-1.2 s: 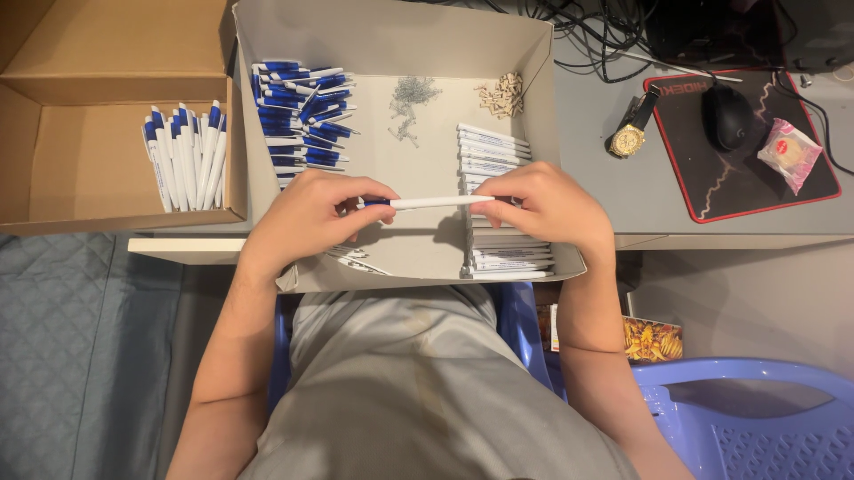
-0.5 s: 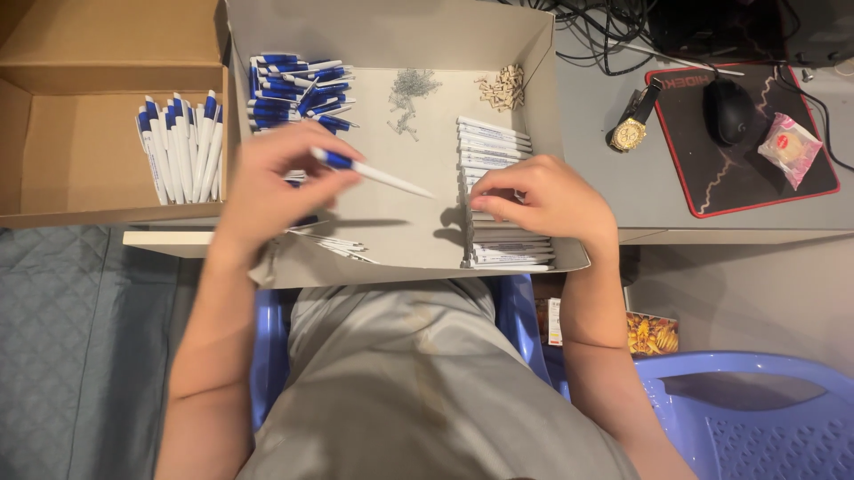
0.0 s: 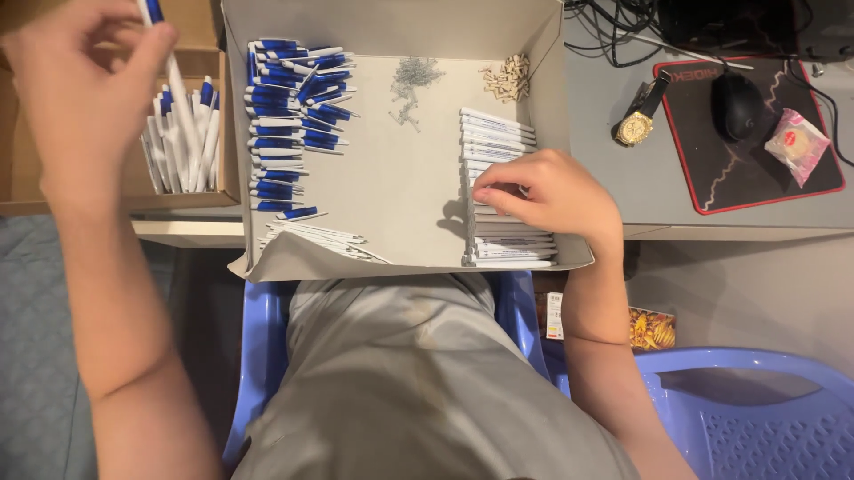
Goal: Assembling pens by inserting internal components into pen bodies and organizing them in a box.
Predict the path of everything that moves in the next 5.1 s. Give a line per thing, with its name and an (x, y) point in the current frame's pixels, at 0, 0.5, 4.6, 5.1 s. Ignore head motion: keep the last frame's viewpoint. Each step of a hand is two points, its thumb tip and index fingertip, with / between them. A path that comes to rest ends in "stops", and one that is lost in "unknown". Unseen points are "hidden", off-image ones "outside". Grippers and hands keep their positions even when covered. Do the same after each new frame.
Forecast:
white pen with blue top: (173, 76) (187, 126) hidden hidden
thin white ink refill: hidden hidden (382, 115) (389, 85)
left hand: (167, 31)/(158, 32) (199, 89)/(173, 88) unknown
right hand: (480, 193)/(481, 200) (481, 194)/(482, 201) (400, 112)/(409, 117) (415, 98)/(417, 93)

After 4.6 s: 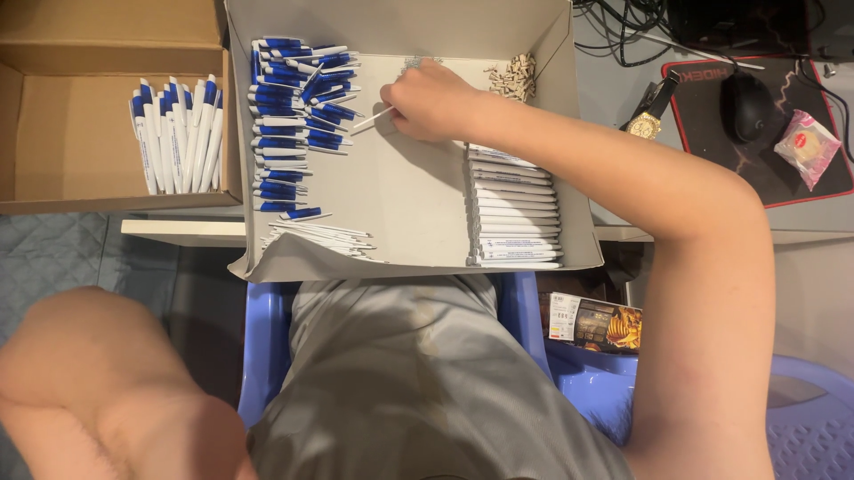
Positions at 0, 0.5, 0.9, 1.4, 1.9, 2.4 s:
thin white ink refill: (383, 113) (390, 84) (430, 132) (428, 154) (408, 126) (416, 137)
small metal spring: hidden hidden hidden hidden (489, 129) (471, 132)
right hand: (401, 110)/(410, 115) (416, 96)/(419, 92) (451, 145)/(449, 132) (451, 168)/(449, 149) (490, 140)/(494, 132) (478, 139)/(484, 131)

